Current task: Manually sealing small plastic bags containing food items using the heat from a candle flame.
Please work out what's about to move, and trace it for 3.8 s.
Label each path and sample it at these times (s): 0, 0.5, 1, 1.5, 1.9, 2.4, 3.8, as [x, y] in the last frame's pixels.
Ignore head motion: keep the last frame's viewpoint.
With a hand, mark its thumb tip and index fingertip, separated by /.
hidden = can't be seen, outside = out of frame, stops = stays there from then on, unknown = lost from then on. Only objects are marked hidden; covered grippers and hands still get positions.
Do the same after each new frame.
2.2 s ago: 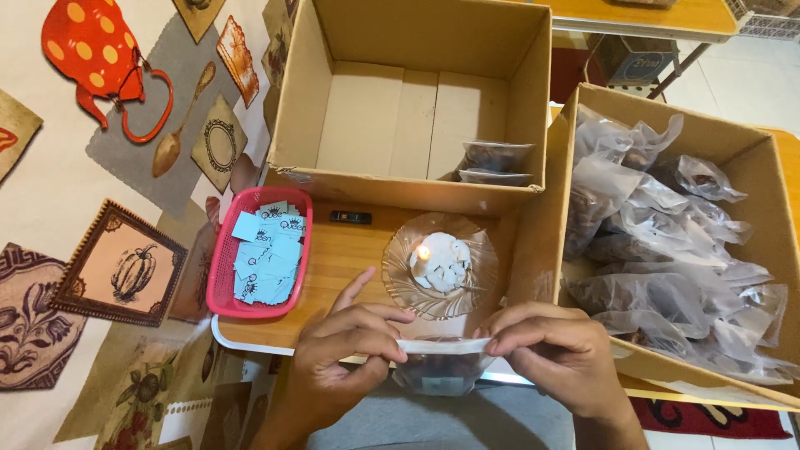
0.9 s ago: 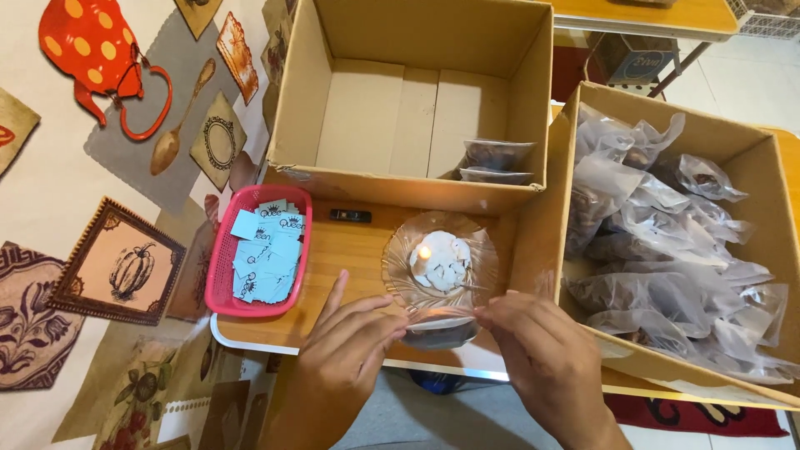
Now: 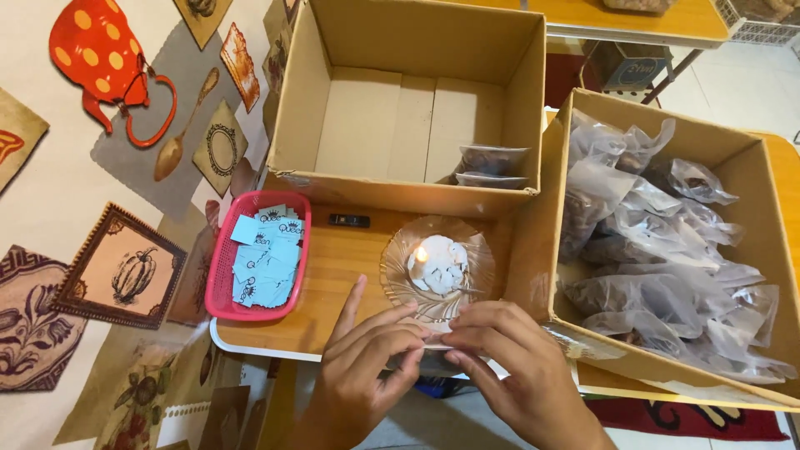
clear plastic bag of brown food with blue label: [434, 354] [437, 347] [439, 344] [428, 347] [418, 339] [423, 361] [458, 379]
left hand: [420, 342]/[416, 353] [432, 343]/[431, 345] [421, 342]/[418, 346] [408, 339]/[414, 332] [389, 333]/[391, 327] [433, 359]/[432, 339] [400, 348]/[393, 356]
right hand: [447, 356]/[443, 339] [443, 341]/[445, 333] [460, 338]/[464, 341] [452, 340]/[454, 331] [475, 338]/[462, 307] [448, 353]/[444, 346] [483, 317]/[481, 323]

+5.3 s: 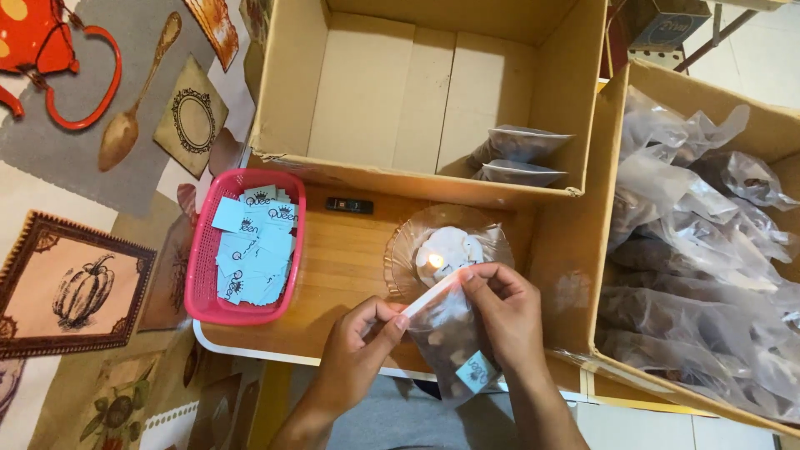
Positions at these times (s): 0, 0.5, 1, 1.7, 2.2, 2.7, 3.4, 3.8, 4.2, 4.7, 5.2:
clear plastic bag of brown food with blue label: [454, 336] [452, 324] [454, 321] [445, 324] [439, 330] [433, 334] [454, 319] [459, 314] [453, 314] [442, 322] [432, 330]
left hand: [405, 318]/[407, 330] [403, 295]/[405, 308] [406, 287]/[409, 302] [396, 294]/[398, 307] [386, 304]/[390, 319] [379, 315]/[382, 329] [412, 282]/[408, 300] [420, 274]/[422, 285] [410, 276]/[416, 288] [397, 286]/[399, 302] [382, 302]/[385, 316]
right hand: [466, 274]/[461, 277] [471, 257]/[466, 265] [474, 253]/[471, 259] [462, 255]/[461, 262] [453, 262]/[450, 269] [444, 268]/[443, 276] [486, 252]/[481, 267] [489, 251]/[484, 256] [479, 251]/[474, 257] [469, 253]/[466, 267] [454, 262]/[453, 272]

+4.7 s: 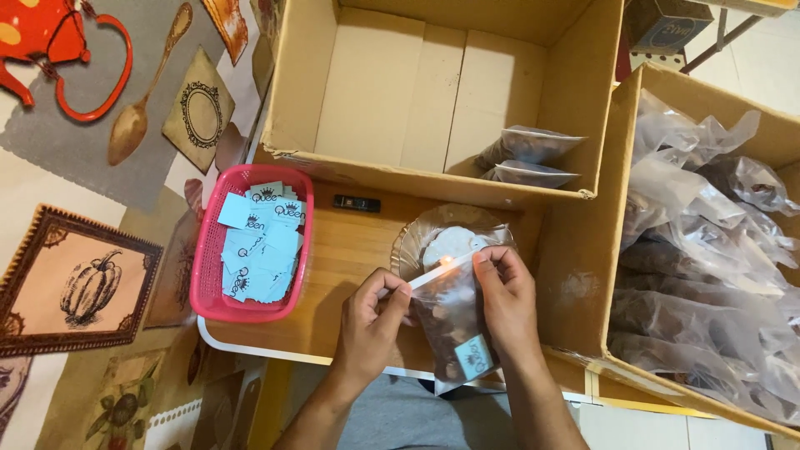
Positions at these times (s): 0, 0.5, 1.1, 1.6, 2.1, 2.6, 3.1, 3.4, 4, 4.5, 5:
clear plastic bag of brown food with blue label: [452, 324] [442, 332] [437, 338] [444, 358] [456, 391] [456, 397] [461, 393] [462, 392] [455, 382] [429, 355] [415, 316]
left hand: [407, 287]/[410, 304] [392, 303]/[395, 318] [385, 317]/[385, 333] [395, 332]/[405, 304] [423, 355]/[427, 349] [430, 366]/[436, 363] [447, 369]/[446, 366] [448, 366]/[448, 365] [450, 347]/[449, 352] [420, 301]/[423, 306] [422, 254]/[425, 263]
right hand: [480, 254]/[477, 268] [465, 263]/[463, 274] [453, 267]/[453, 283] [469, 289]/[469, 296] [493, 350]/[488, 353] [490, 375]/[480, 368] [481, 368]/[475, 365] [464, 370]/[462, 366] [462, 360]/[458, 353] [456, 312]/[457, 318] [460, 287]/[450, 299]

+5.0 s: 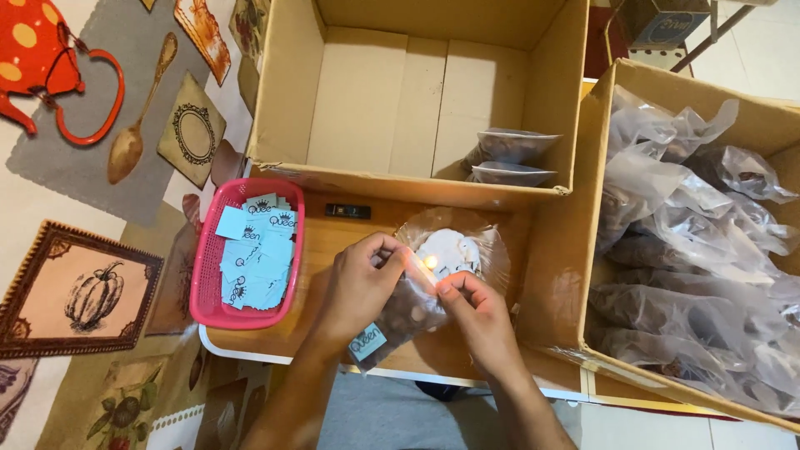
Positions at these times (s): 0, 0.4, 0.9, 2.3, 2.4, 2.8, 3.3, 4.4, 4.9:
clear plastic bag of brown food with blue label: [398, 314] [402, 313] [408, 317] [418, 320] [419, 324] [418, 346] [434, 369] stops
left hand: [401, 253]/[406, 262] [410, 250]/[415, 257] [416, 254]/[421, 262] [421, 262]/[423, 266] [422, 265]/[422, 270] [410, 308]/[409, 292] [432, 345]/[433, 352] [439, 362]/[434, 362] [435, 350]/[437, 348]
right hand: [442, 284]/[433, 296] [448, 286]/[441, 298] [453, 294]/[447, 308] [457, 303]/[449, 315] [458, 307]/[451, 319] [452, 334]/[448, 344] [449, 365]/[451, 347] [441, 363]/[445, 364] [442, 360]/[444, 357]

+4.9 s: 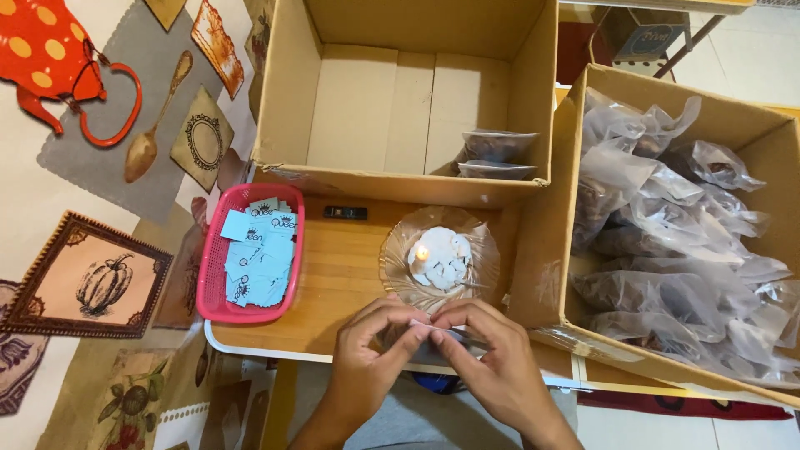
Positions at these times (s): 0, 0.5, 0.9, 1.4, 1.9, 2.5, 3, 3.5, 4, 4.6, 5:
clear plastic bag of brown food with blue label: [425, 346] [425, 343] [416, 337] [389, 298] [396, 296] [398, 295] [384, 281] [377, 274] [375, 274] [391, 288] [399, 296]
left hand: [426, 326]/[428, 325] [408, 313]/[410, 322] [406, 289]/[408, 293] [390, 238]/[395, 244] [401, 237]/[406, 245] [404, 235]/[408, 244] [388, 226]/[394, 231] [378, 218]/[384, 223] [374, 216]/[381, 222] [395, 226]/[402, 238] [405, 235]/[408, 247]
right hand: [432, 334]/[434, 333] [440, 320]/[440, 323] [435, 295]/[438, 301] [427, 269]/[425, 286] [439, 274]/[434, 288] [439, 273]/[435, 285] [429, 262]/[425, 278] [433, 265]/[427, 279] [434, 266]/[432, 280] [449, 286]/[446, 299] [456, 298]/[453, 310]

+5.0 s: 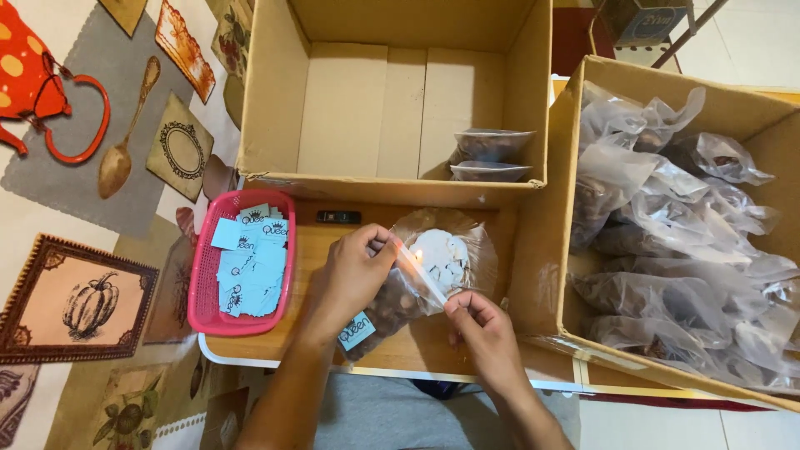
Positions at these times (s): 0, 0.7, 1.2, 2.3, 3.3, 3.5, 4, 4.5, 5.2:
clear plastic bag of brown food with blue label: [391, 304] [402, 338] [410, 355] [409, 361] [422, 347] [420, 348] [434, 322] [435, 310] [428, 312]
left hand: [395, 241]/[399, 253] [391, 287]/[395, 293] [388, 321]/[394, 325] [396, 335]/[400, 334] [407, 332]/[410, 322] [405, 321]/[408, 329] [404, 305]/[405, 320] [406, 286]/[404, 299] [397, 292]/[397, 307]
right hand: [450, 304]/[447, 316] [446, 331]/[445, 324] [436, 341]/[432, 338] [414, 343]/[415, 339] [431, 316]/[433, 320] [440, 297]/[438, 307] [441, 269]/[438, 275] [444, 251]/[437, 258] [428, 254]/[425, 266]

